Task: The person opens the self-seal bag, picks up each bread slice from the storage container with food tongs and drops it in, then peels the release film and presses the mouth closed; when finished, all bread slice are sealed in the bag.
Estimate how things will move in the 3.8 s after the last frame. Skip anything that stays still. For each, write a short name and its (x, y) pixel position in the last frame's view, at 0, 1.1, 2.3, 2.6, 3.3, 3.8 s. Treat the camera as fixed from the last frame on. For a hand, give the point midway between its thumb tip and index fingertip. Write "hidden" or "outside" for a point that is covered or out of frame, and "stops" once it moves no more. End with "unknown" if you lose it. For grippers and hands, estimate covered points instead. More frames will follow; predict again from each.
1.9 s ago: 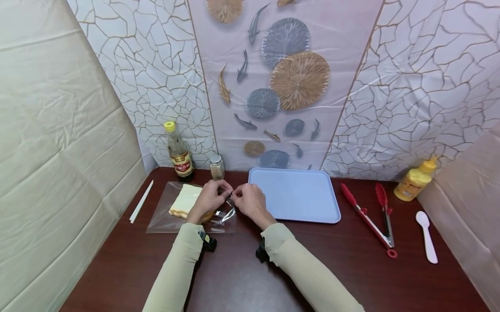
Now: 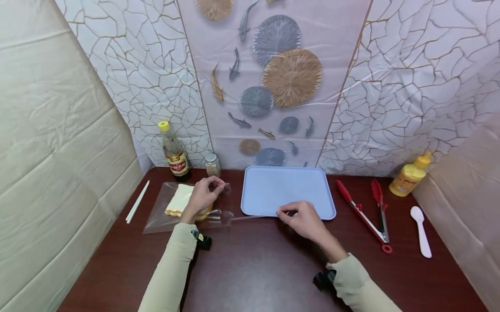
clear self-seal bag with bread slices: (188, 207) (190, 206) (191, 202) (203, 202) (274, 190) (281, 190)
thin clear release film strip: (256, 217) (291, 235) (298, 236) stops
left hand: (229, 185) (223, 173) (206, 162) (207, 156) (247, 151) (252, 152)
right hand: (282, 211) (320, 222) (223, 207) (239, 199) (315, 168) (331, 162)

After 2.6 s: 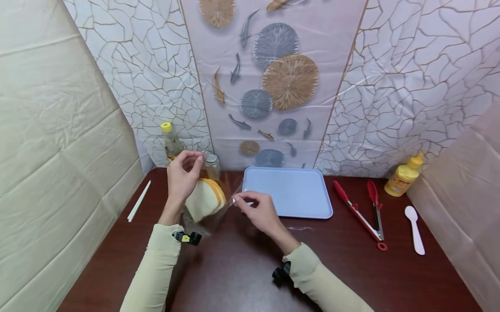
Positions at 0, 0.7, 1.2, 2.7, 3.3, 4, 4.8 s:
clear self-seal bag with bread slices: (205, 200) (273, 188) (279, 187) (280, 193) (282, 195) (285, 199) (281, 194)
left hand: (209, 156) (247, 150) (252, 152) (251, 160) (257, 159) (254, 166) (254, 162)
right hand: (239, 197) (312, 167) (327, 161) (334, 166) (334, 161) (337, 170) (328, 166)

